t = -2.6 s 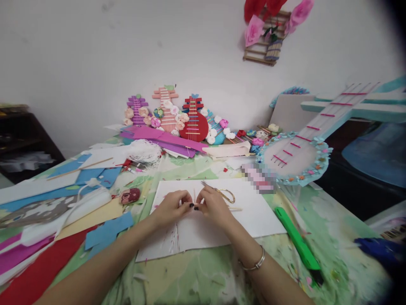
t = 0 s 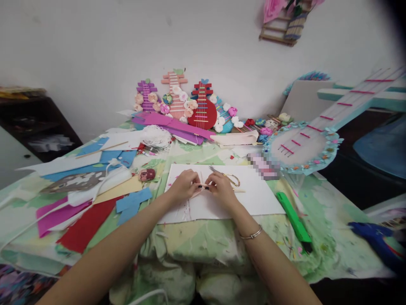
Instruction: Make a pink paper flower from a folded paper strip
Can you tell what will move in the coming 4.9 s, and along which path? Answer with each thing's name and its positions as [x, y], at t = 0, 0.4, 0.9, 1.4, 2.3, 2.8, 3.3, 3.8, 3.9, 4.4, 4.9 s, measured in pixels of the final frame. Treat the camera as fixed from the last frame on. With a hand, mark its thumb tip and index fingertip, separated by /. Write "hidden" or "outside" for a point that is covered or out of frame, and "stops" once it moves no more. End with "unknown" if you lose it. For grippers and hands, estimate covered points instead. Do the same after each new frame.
pink folded paper strip: [202, 183] [203, 182] [202, 182] [203, 180] [195, 188] [193, 190] [191, 189] [198, 197] [198, 196] [195, 198] [195, 199]
thin wooden skewer: [237, 191] [237, 192] [237, 193] [238, 192] [204, 180] [204, 180] [221, 178] hidden hidden hidden hidden
left hand: [199, 186]/[198, 187] [198, 185]/[197, 186] [197, 185]/[197, 186] [198, 184]/[197, 185] [200, 182]/[201, 180] [198, 183]/[200, 174] [198, 181]/[197, 176] [208, 187]/[207, 184] [207, 187]/[206, 185] [208, 191]/[211, 186] [208, 190]/[209, 188]
right hand: [210, 186]/[206, 186] [209, 185]/[206, 185] [209, 185]/[206, 185] [209, 184]/[206, 184] [208, 182]/[205, 180] [210, 183]/[208, 180] [223, 177]/[220, 176] [204, 187]/[205, 181] [205, 186]/[207, 181] [204, 189]/[208, 185] [204, 189]/[208, 185]

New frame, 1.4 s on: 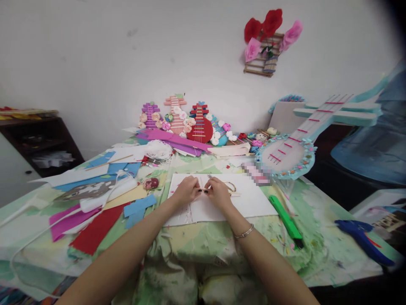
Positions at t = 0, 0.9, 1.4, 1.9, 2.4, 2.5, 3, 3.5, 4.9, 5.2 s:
pink folded paper strip: [202, 186] [195, 193] [194, 195] [192, 193] [198, 200] [198, 199] [196, 202] [196, 202] [203, 195] [203, 194]
thin wooden skewer: [233, 196] [203, 186] [203, 186] [218, 184] hidden hidden hidden hidden hidden hidden
left hand: [197, 190]/[197, 191] [200, 187]/[201, 185] [198, 188]/[199, 180] [198, 185]/[197, 182] [207, 190]/[206, 189] [206, 190]/[205, 189] [207, 193]/[210, 190] [207, 192]/[208, 191] [204, 188]/[204, 187] [204, 189]/[202, 187]
right hand: [207, 190]/[205, 190] [207, 188]/[204, 186] [209, 188]/[207, 186] [220, 182]/[217, 182] [204, 191]/[204, 186] [204, 190]/[206, 187] [203, 193]/[207, 190] [204, 193]/[207, 190] [208, 189]/[212, 190] [209, 189]/[213, 189]

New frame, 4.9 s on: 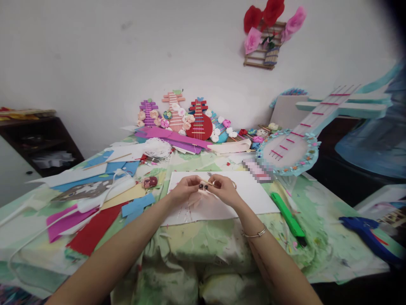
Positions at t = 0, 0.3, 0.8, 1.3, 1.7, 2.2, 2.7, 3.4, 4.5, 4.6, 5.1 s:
thin wooden skewer: hidden hidden [209, 183] [210, 185] [222, 188] [239, 192] [238, 189] [237, 188] [236, 184] stops
right hand: [207, 186]/[211, 188] [209, 187]/[212, 187] [207, 188]/[207, 186] [208, 190]/[206, 187] [209, 184]/[205, 183] [210, 185]/[203, 181] [208, 185]/[203, 182] [210, 185]/[209, 188] stops

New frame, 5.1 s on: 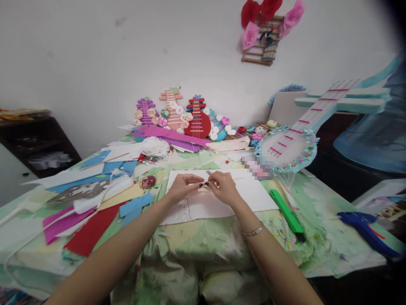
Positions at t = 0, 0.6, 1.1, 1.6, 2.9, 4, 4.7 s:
pink folded paper strip: [203, 188] [202, 187] [203, 186] [200, 187] [201, 177] stops
thin wooden skewer: [235, 179] [235, 179] [234, 178] hidden [208, 160] [195, 156] [194, 158]
left hand: [203, 185]/[203, 182] [203, 185]/[202, 181] [200, 184]/[203, 183] [196, 184]/[200, 186] [195, 178]/[196, 178] [199, 180]/[200, 178] [199, 181]/[201, 179]
right hand: [209, 183]/[210, 185] [206, 183]/[209, 184] [206, 183]/[209, 183] [203, 183]/[204, 185] [213, 175]/[211, 170] [205, 181]/[204, 178] [206, 183]/[203, 181]

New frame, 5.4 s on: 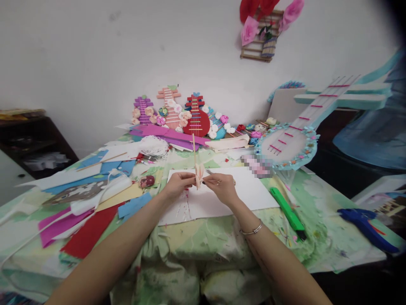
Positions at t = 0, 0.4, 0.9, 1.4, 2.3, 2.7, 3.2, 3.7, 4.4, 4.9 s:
pink folded paper strip: [199, 176] [199, 175] [200, 176] [207, 187] stops
thin wooden skewer: [195, 158] [196, 158] [195, 157] [215, 166] stops
left hand: [198, 180]/[199, 179] [199, 179]/[199, 178] [199, 179]/[199, 179] [204, 186]/[204, 185] [206, 190]/[202, 189] stops
right hand: [206, 182]/[202, 181] [206, 181]/[202, 180] [206, 181]/[203, 181] [213, 170]/[210, 169] [212, 174]/[210, 169] stops

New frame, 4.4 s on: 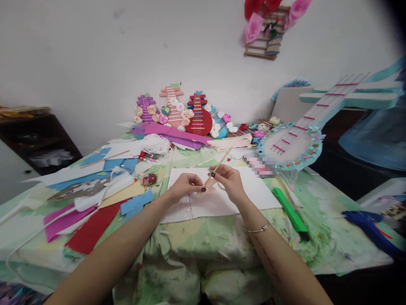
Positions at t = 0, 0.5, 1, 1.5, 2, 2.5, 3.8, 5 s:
thin wooden skewer: [218, 166] [218, 166] [218, 166] [218, 166] [218, 166] [218, 166] [218, 162] [206, 169]
right hand: [213, 174]/[212, 170] [213, 174]/[211, 170] [213, 175]/[211, 170] [213, 175]/[211, 170] [213, 175]/[212, 169] [213, 175]/[212, 169] [219, 176]/[217, 170] [207, 183]/[210, 183]

